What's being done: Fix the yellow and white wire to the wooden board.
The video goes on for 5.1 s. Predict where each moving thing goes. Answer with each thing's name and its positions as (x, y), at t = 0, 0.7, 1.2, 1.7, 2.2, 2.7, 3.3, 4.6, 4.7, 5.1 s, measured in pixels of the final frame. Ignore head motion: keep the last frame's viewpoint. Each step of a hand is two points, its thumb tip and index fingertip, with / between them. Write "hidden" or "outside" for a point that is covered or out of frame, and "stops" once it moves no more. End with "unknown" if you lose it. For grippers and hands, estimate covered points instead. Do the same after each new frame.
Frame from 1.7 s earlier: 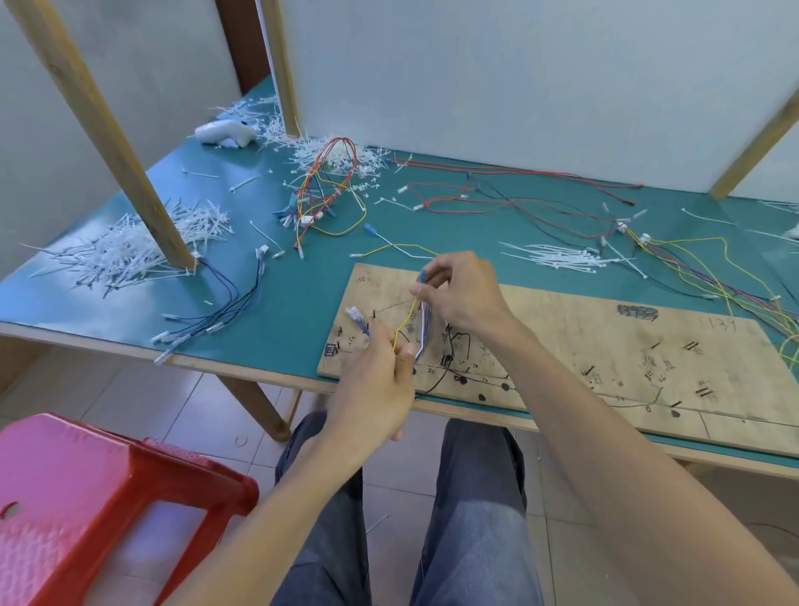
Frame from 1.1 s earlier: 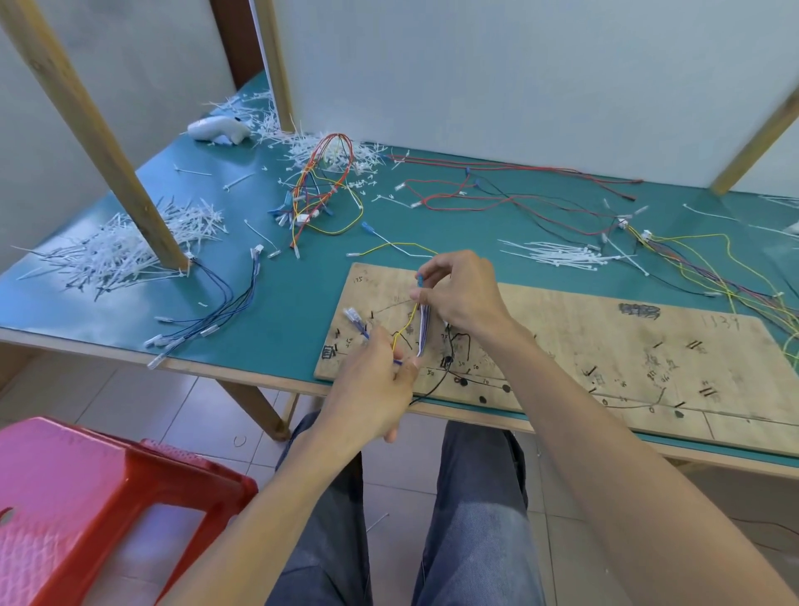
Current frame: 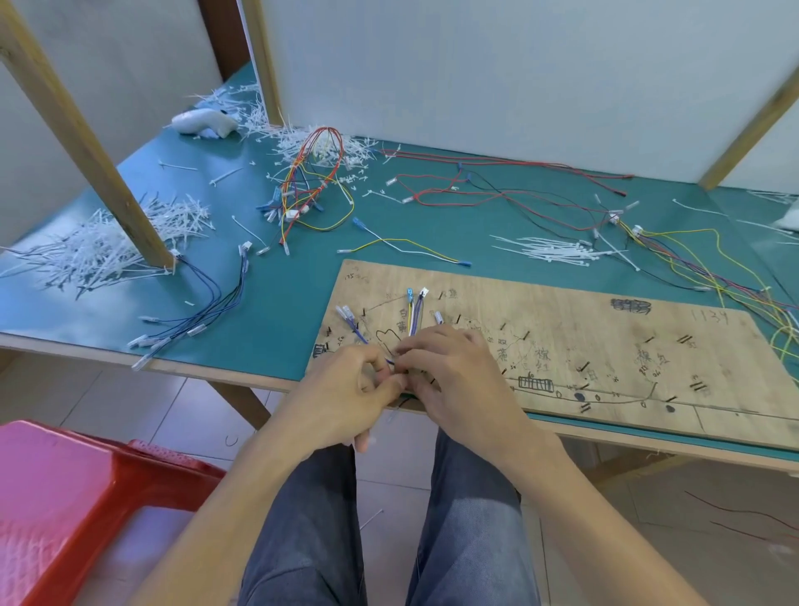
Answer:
yellow and white wire: (407, 344) (409, 360) (417, 338) (416, 342) (414, 345) (413, 348) (414, 348) (400, 358) stops
left hand: (405, 375)/(389, 389) (383, 360)/(373, 349) (423, 380)/(430, 365) (424, 383)/(429, 373) (423, 382)/(429, 366) (425, 380)/(429, 364) (422, 381)/(430, 369) (365, 345)/(361, 349) (355, 331)/(358, 333) (349, 319)/(357, 321)
right hand: (408, 375)/(401, 371) (435, 380)/(426, 373) (444, 363)/(447, 360) (443, 328)/(451, 318) (434, 321)/(434, 312) (438, 311)/(438, 314) (440, 346)/(446, 338) (402, 357)/(403, 354) stops

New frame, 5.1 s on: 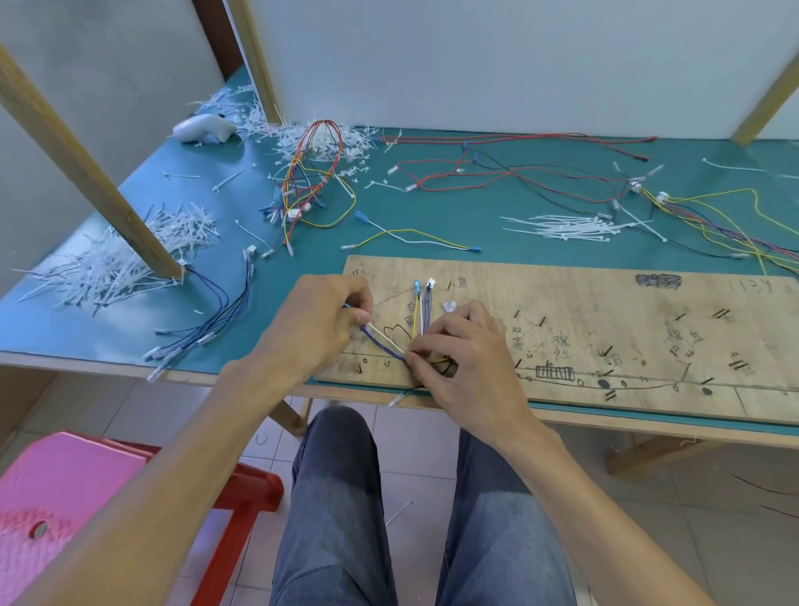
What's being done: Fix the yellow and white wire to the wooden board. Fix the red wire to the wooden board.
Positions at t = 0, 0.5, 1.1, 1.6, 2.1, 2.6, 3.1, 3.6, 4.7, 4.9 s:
red wire: (524, 137) (524, 137) (524, 137) (524, 137) (524, 137) (524, 137) (524, 137) (537, 129) (562, 82) (591, 76)
left hand: (355, 317)/(363, 320) (355, 318)/(368, 314) (346, 319)/(367, 322) (397, 343)/(406, 326) (421, 359)/(399, 327) (418, 354)/(393, 335) (397, 342)/(394, 328) (447, 141)/(451, 144) (485, 61)/(494, 62) (518, 85)/(517, 96)
right hand: (409, 353)/(411, 350) (410, 353)/(412, 350) (411, 353)/(412, 350) (401, 363)/(411, 330) (466, 345)/(462, 301) (499, 244)/(502, 251) (513, 230)/(529, 252) (517, 229)/(530, 246) (521, 227)/(534, 248) (522, 209)/(534, 246)

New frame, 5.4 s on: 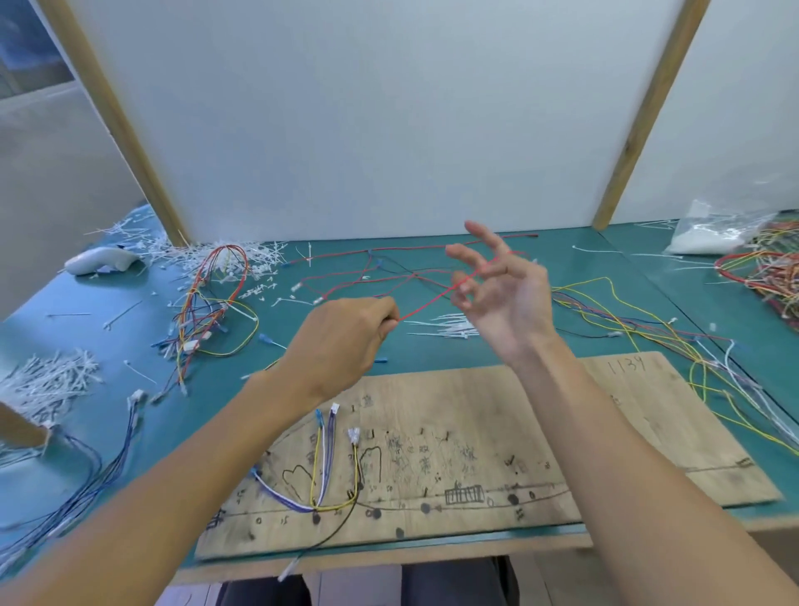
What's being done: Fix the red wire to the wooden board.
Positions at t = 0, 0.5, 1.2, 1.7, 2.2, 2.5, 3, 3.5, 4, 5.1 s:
red wire: (452, 289) (473, 324) (422, 511) (371, 479) (358, 494) (369, 497) (381, 519) (410, 529) (452, 506) (463, 482)
left hand: (392, 317)/(390, 321) (313, 347)/(316, 357) (328, 469)/(330, 460) (223, 500)/(244, 482) (217, 490)/(222, 489) (214, 484)/(223, 478) (212, 492)/(241, 467) (204, 543)/(242, 488) (291, 604)/(313, 531) (325, 594)/(345, 522)
right hand: (477, 275)/(466, 233) (454, 322)/(426, 363) (357, 466)/(351, 483) (346, 489)/(348, 516) (338, 501)/(339, 525) (346, 506)/(343, 512) (352, 524)/(354, 536) (395, 531)/(393, 533) (449, 514)/(456, 511) (547, 514)/(522, 482)

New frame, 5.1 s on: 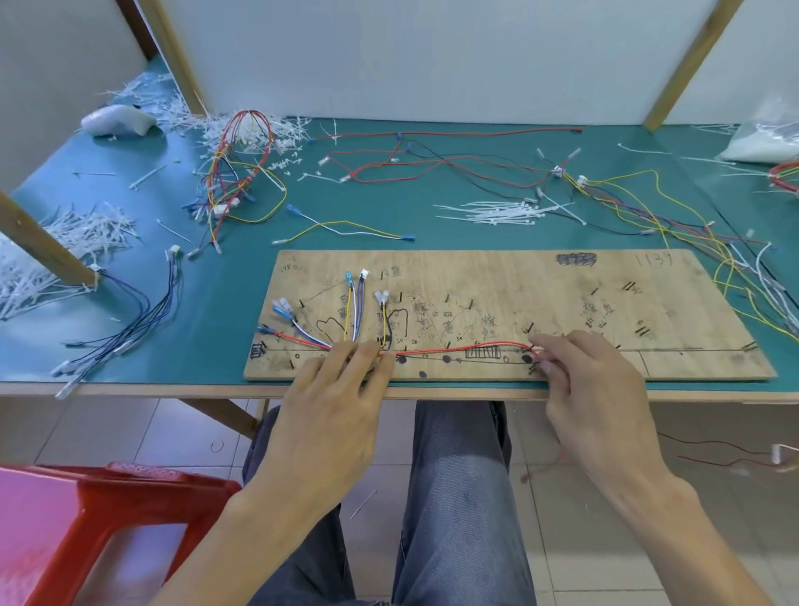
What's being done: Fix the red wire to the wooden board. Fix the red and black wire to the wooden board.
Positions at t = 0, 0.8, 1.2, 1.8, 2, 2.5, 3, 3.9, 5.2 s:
red wire: (481, 346) (483, 344) (485, 340) (420, 352) stops
red and black wire: (441, 160) (441, 160) (441, 160) (441, 160) (441, 160) (451, 160) (472, 102) (451, 206) (429, 303)
left hand: (356, 414)/(374, 363) (376, 412)/(384, 361) (387, 392)/(394, 358) (383, 213)/(389, 211) (344, 150)/(324, 139) (370, 169)/(357, 171) (386, 66)/(392, 73) (449, 237)/(430, 200) (304, 383)/(291, 413)
right hand: (557, 370)/(538, 344) (569, 358)/(540, 313) (459, 251)/(458, 258) (484, 227)/(480, 253) (484, 226)/(480, 252) (484, 229)/(480, 251) (488, 220)/(480, 249) (512, 192)/(507, 178) (381, 307)/(392, 279)

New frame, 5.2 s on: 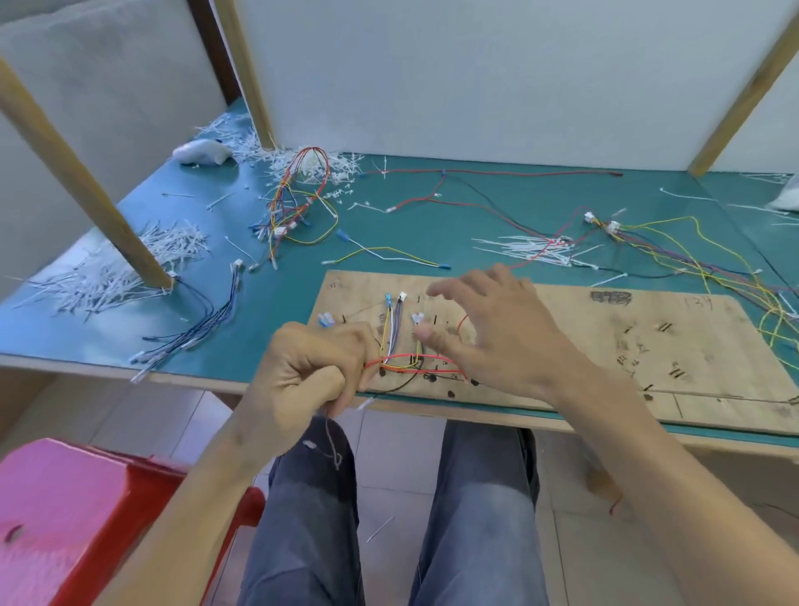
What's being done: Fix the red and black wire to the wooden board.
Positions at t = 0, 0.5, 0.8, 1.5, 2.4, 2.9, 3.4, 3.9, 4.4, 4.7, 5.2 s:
red and black wire: (462, 325) (460, 303) (451, 361) (454, 343) (464, 355) (457, 337) (419, 324) (411, 321) (411, 321) (415, 344) (417, 347)
left hand: (346, 384)/(334, 409) (305, 388)/(329, 385) (308, 364)/(338, 359) (323, 366)/(342, 356) (365, 436)/(393, 368) (370, 448)/(398, 377) (370, 433)/(394, 368) (381, 435)/(402, 354) (393, 369)/(402, 359) (403, 375)/(409, 358) (412, 381)/(413, 364)
right hand: (418, 325)/(429, 302) (460, 276)/(488, 302) (440, 339)/(460, 357) (465, 347)/(456, 339) (468, 358)/(465, 349) (464, 336)/(457, 329) (435, 308)/(428, 300) (420, 311)/(421, 313) (426, 332)/(420, 316) (456, 386)/(463, 382) (483, 381)/(482, 389)

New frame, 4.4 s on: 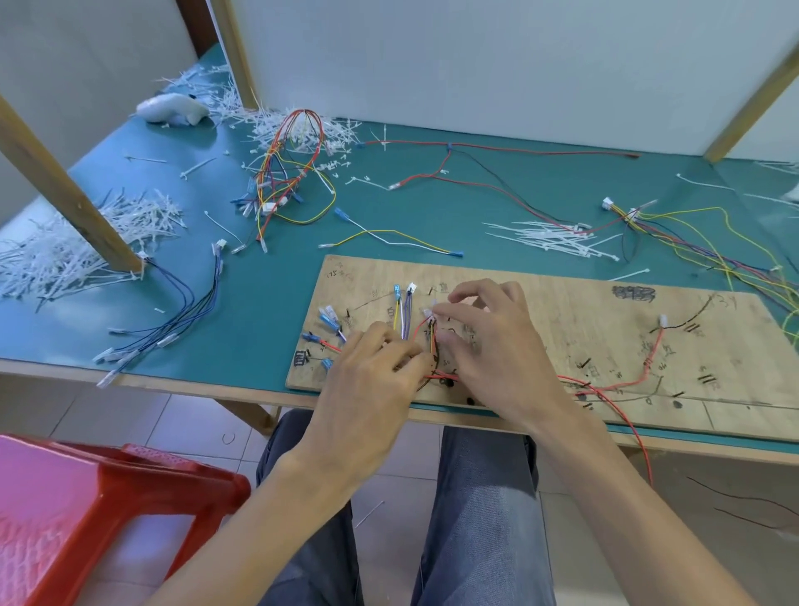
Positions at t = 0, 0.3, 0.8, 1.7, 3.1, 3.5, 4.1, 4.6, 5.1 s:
red wire: (458, 377) (487, 392) (493, 392) (535, 394) (534, 381) (525, 380) (518, 378) stops
red and black wire: (431, 322) (435, 349) (437, 353) (435, 355) (435, 349) (435, 348) (437, 343) stops
left hand: (405, 373)/(416, 363) (416, 379)/(423, 361) (429, 389)/(428, 368) (433, 376)/(420, 375) (429, 400)/(425, 364) (426, 414)/(424, 365) (319, 351)/(334, 347) (313, 330)/(318, 330) (303, 327)/(316, 325)
right hand: (442, 331)/(435, 314) (480, 396)/(485, 390) (510, 391)/(509, 400) (584, 419)/(595, 411) (600, 395)/(603, 399) (617, 423)/(604, 406) (619, 421)/(597, 398) (616, 418)/(600, 391) (610, 407)/(593, 384)

